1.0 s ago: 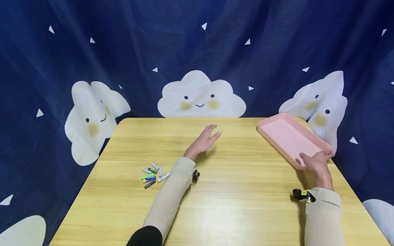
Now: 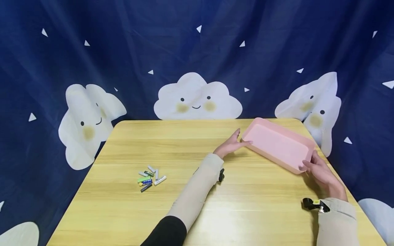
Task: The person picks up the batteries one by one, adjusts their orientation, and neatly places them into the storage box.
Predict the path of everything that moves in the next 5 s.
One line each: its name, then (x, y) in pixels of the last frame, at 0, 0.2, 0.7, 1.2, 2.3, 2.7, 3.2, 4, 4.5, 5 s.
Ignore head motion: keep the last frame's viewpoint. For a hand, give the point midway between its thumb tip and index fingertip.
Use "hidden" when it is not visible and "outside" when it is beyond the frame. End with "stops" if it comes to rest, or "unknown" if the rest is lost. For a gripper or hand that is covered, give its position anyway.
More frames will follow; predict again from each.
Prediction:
pink plastic tray: (278, 146) (277, 145) (271, 145) (260, 145) (225, 142) (216, 143) (211, 145) stops
left hand: (245, 134) (248, 137) (245, 138) (235, 140) (202, 143) (193, 146) (188, 150) (188, 151) (186, 148) (154, 156)

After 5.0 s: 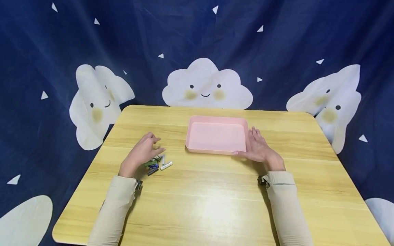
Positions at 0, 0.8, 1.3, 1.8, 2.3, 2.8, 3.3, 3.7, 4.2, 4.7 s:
light gray battery: (158, 155) (158, 155) (159, 152) (168, 138) (178, 124) (191, 123) (192, 129) (193, 132) stops
left hand: (162, 144) (156, 160) (158, 157) (167, 138) (178, 125) (190, 124) (192, 128) (192, 132) (190, 135) (190, 136)

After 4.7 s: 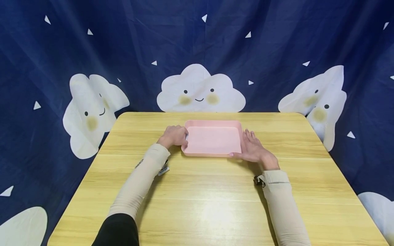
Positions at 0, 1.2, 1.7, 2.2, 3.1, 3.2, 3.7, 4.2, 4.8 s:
black and green battery: (152, 163) (152, 163) (152, 163) (153, 163) (154, 161) (154, 161) (154, 158) (155, 155) (166, 142)
left hand: (186, 140) (169, 132) (151, 148) (148, 164) (150, 165) (149, 165) (151, 164) (152, 162) (165, 144)

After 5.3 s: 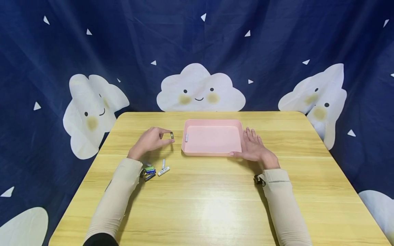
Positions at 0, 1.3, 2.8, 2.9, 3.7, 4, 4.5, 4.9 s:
black and green battery: (172, 136) (189, 133) (189, 137) stops
left hand: (171, 137) (188, 134) (188, 138) (188, 138) (180, 131) (169, 132) (159, 142) (160, 152)

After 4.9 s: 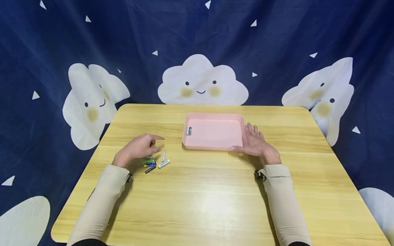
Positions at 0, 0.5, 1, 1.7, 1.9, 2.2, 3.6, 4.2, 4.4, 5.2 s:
white battery with print: (164, 163) (164, 163) (165, 163) (168, 161) (170, 159) (173, 153) (187, 128) (190, 125) (193, 126) (193, 130)
left hand: (161, 145) (160, 160) (163, 163) (168, 163) (169, 161) (172, 155) (186, 129) (190, 126) (191, 127) (192, 131)

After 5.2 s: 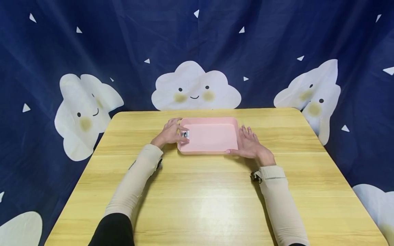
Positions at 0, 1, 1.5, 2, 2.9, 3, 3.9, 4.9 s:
slim white battery: (160, 163) (160, 163) (160, 163) (160, 163) (160, 163) (160, 163) (163, 160) (172, 142)
left hand: (187, 136) (187, 137) (178, 131) (159, 135) (155, 160) (157, 163) (160, 160) (171, 143)

